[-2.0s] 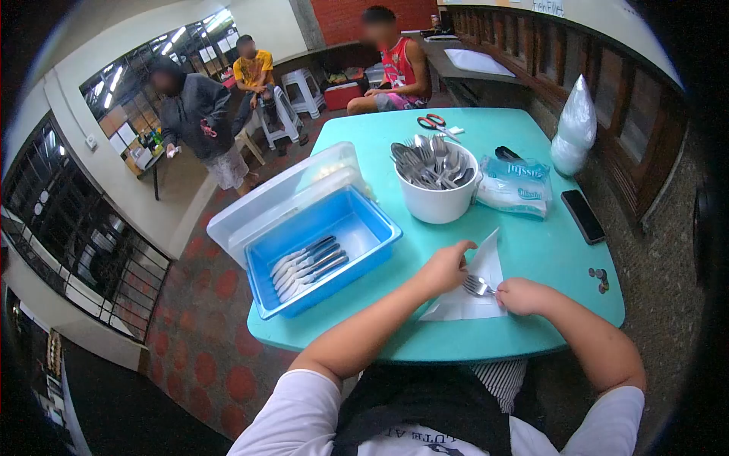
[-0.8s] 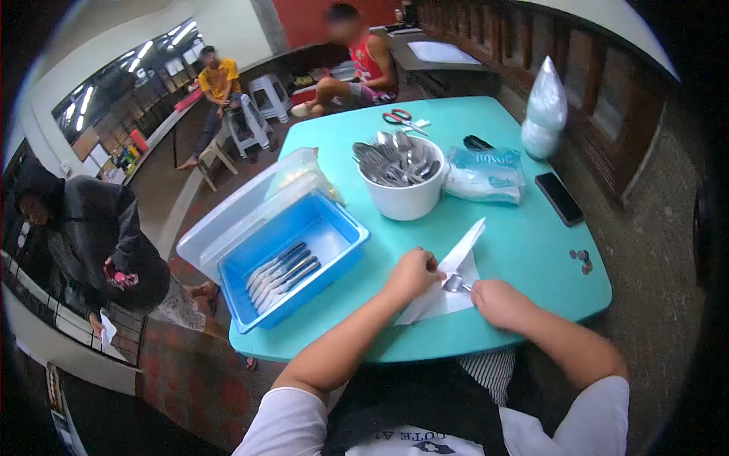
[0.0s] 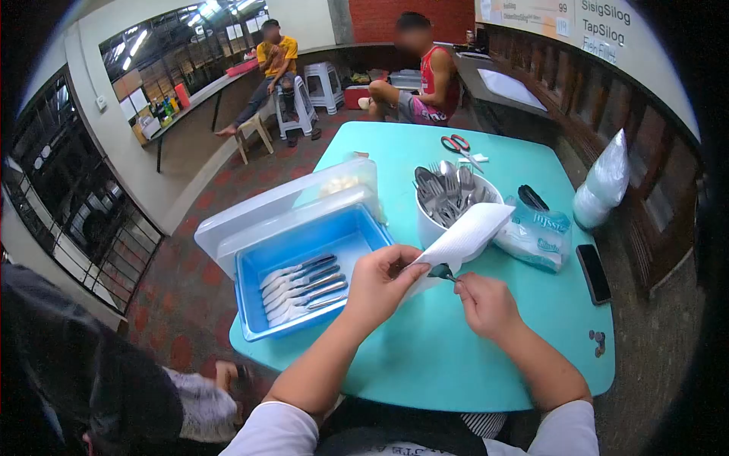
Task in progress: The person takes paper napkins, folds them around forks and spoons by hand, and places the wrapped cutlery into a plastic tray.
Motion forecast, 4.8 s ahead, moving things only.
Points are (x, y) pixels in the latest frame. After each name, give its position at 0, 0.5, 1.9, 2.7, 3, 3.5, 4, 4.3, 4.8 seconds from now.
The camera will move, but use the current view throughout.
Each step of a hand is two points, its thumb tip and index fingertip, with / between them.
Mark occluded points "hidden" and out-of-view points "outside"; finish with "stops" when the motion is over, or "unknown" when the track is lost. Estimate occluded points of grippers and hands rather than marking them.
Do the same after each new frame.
white paper napkin: (456, 244) (476, 262) (456, 344) (453, 290) (464, 311) (462, 322) (467, 349) (463, 369) (464, 376)
metal fork and spoon pair: (450, 276) (454, 289) (475, 365) (474, 309) (484, 332) (480, 342) (501, 364) (504, 377) (503, 383)
left hand: (426, 268)/(422, 262) (429, 280)/(430, 269) (465, 328)/(461, 329) (429, 277)/(436, 275) (443, 290)/(448, 289) (443, 299)/(451, 302) (455, 321)/(460, 321) (464, 340)/(456, 338) (459, 358)/(451, 356)
right hand: (460, 291)/(461, 288) (464, 306)/(462, 304) (478, 326)/(481, 322) (476, 347)/(480, 345) (476, 288)/(473, 281) (465, 301)/(471, 300) (468, 327)/(482, 332) (463, 352)/(475, 353) (464, 359)/(484, 355)

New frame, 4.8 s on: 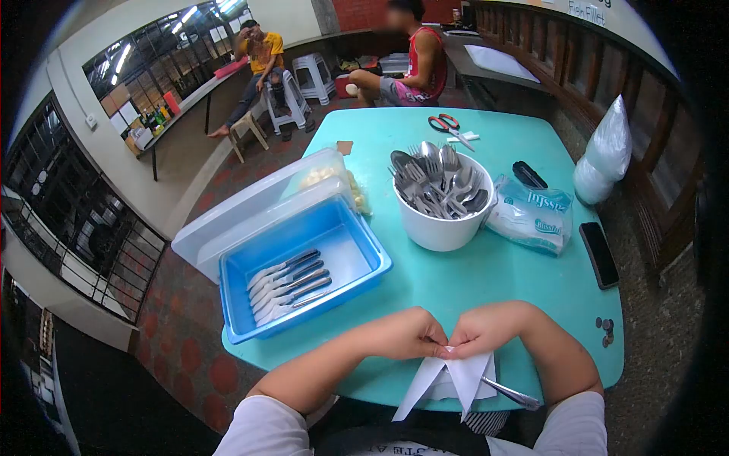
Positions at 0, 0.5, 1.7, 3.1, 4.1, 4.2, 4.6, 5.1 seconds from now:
white paper napkin: (451, 376) (464, 363) (450, 253) (452, 253) (447, 310) (451, 317) (457, 332) (459, 339)
metal fork and spoon pair: (494, 384) (513, 359) (474, 224) (473, 225) (477, 303) (463, 303) (493, 333) (489, 340)
left hand: (445, 358)/(438, 354) (454, 346)/(448, 344) (429, 268)/(433, 278) (430, 266)/(431, 274) (434, 309)/(426, 311) (432, 313)/(427, 314) (441, 324)/(435, 320) (436, 333)/(434, 325)
right hand: (449, 359)/(474, 354) (468, 341)/(484, 339) (436, 302)/(430, 286) (442, 297)/(440, 285) (438, 307)/(442, 290) (439, 314)/(444, 298) (444, 324)/(454, 317) (446, 328)/(455, 321)

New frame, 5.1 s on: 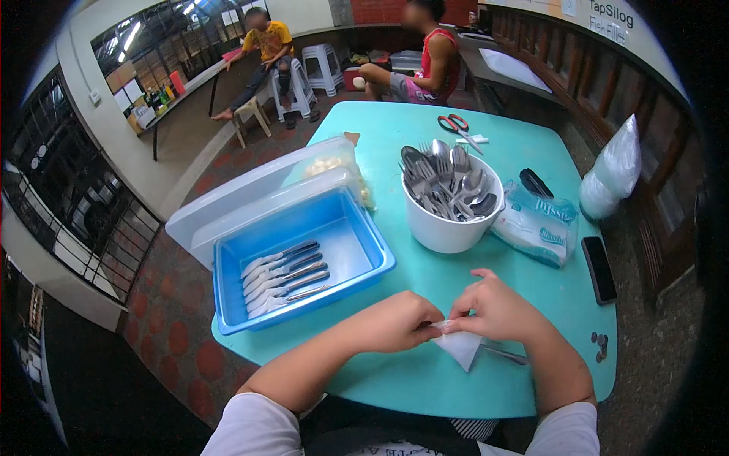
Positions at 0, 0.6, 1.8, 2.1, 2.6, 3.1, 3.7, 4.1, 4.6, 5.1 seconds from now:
white paper napkin: (459, 344) (451, 274) (426, 220) (410, 215) (408, 217) (412, 222) (419, 236) (423, 271) (414, 257) (419, 265)
metal fork and spoon pair: (490, 348) (483, 268) (457, 195) (442, 186) (445, 201) (453, 211) (448, 230) (453, 263) (439, 256) (449, 280)
left hand: (437, 337)/(435, 328) (426, 279)/(426, 281) (402, 259)/(404, 248) (391, 250)/(392, 247) (391, 246)/(391, 251) (397, 250)/(397, 255) (405, 261)/(403, 264) (416, 282)/(413, 284) (394, 263)/(397, 256) (387, 260)/(396, 247)
right hand: (447, 333)/(457, 326) (554, 211)/(552, 216) (429, 231)/(416, 225) (475, 194)/(463, 189) (416, 269)/(402, 257) (429, 263)/(415, 253) (436, 267)/(430, 261) (440, 283)/(445, 273) (429, 250)/(425, 242) (422, 255)/(417, 280)

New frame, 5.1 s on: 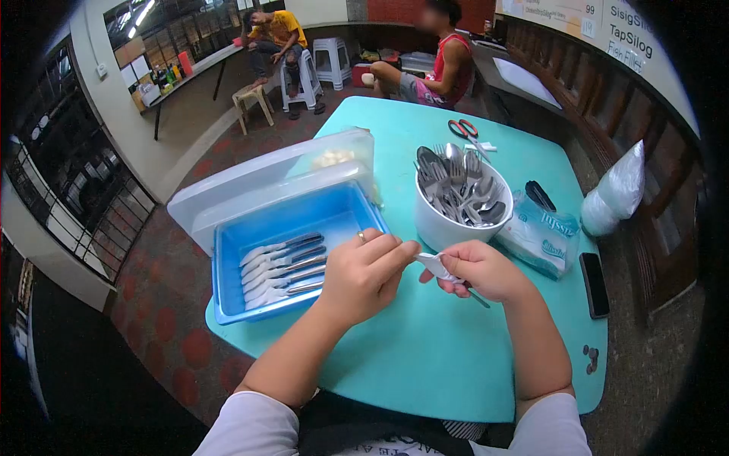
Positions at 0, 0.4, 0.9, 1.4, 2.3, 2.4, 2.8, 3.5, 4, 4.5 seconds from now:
white paper napkin: (433, 266) (418, 256) (411, 287) (435, 276) (427, 259) (425, 258) (427, 255) (424, 263) (427, 259) (421, 266)
metal fork and spoon pair: (461, 283) (444, 259) (427, 290) (442, 276) (431, 260) (429, 258) (434, 258) (433, 263) (430, 260) (437, 271)
left hand: (401, 259)/(413, 247) (414, 276)/(426, 237) (409, 302)/(409, 286) (420, 293)/(430, 276) (407, 267)/(419, 248) (405, 264)/(417, 247) (410, 267)/(422, 252) (413, 269)/(420, 251) (416, 268)/(417, 257) (418, 278)/(426, 259)
right hand: (436, 257)/(428, 281) (448, 261)/(449, 257) (429, 291)/(435, 288) (440, 284)/(440, 281) (433, 264)/(433, 257) (433, 261)/(435, 252) (437, 266)/(441, 258) (437, 269)/(440, 262) (432, 268)/(435, 261) (443, 280)/(446, 271)

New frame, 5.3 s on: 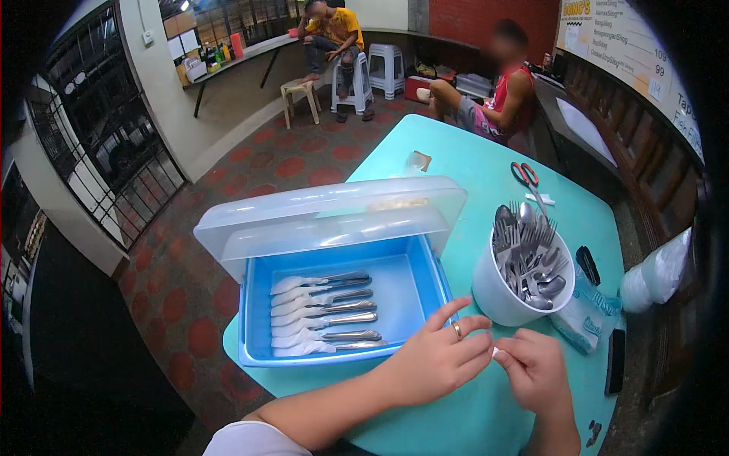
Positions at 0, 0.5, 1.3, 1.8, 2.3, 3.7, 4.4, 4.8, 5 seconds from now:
white paper napkin: (494, 352) (488, 351) (389, 316) (337, 293) (293, 274) stops
metal fork and spoon pair: (498, 355) (500, 355) (415, 315) (366, 289) (309, 271) (326, 268) stops
metal spoon: hidden hidden hidden hidden hidden hidden (546, 268) (583, 252) (607, 266)
left hand: (472, 362)/(489, 350) (480, 365)/(500, 336) (484, 373)/(512, 352) (478, 434)/(496, 424) (473, 431)/(485, 412) (480, 408)/(500, 412) (482, 374)/(501, 373) (484, 385)/(503, 383) (487, 390)/(506, 389)
right hand: (492, 361)/(496, 351) (502, 361)/(508, 351) (504, 350)/(496, 345) (359, 297)/(361, 291) (305, 274)/(307, 272) (543, 302)/(539, 292) (549, 265)/(555, 250) (598, 241)/(597, 228) (618, 244)/(620, 230)

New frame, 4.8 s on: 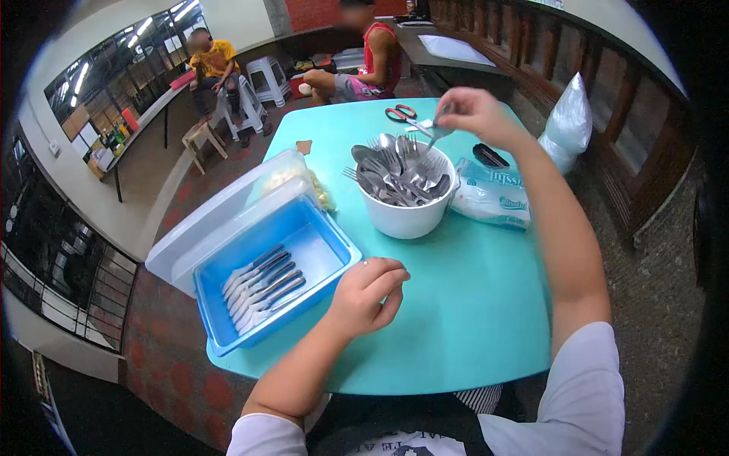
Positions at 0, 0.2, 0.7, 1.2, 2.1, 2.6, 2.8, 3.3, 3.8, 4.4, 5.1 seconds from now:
metal spoon: (431, 141) (448, 138) (370, 170) hidden hidden hidden hidden hidden hidden hidden hidden
white paper napkin: hidden hidden hidden hidden hidden hidden hidden (525, 169) (444, 343) (445, 310) (434, 298)
left hand: (393, 285)/(403, 275) (400, 289)/(410, 279) (396, 287)/(406, 280) (401, 292)/(412, 286) (391, 291)/(404, 283) (392, 291)/(405, 283) (392, 292)/(404, 283) (407, 297)/(412, 272) (419, 307)/(417, 258) (401, 295)/(406, 266) (394, 300)/(390, 287)
right hand: (438, 125)/(436, 117) (445, 115)/(444, 104) (370, 178)/(378, 168) (496, 172)/(490, 172) (484, 212)/(472, 206) (477, 211)/(468, 204) (477, 207)/(476, 203) (556, 141)/(552, 132) (430, 290)/(422, 273) (471, 269)/(469, 264) (468, 282)/(467, 262)

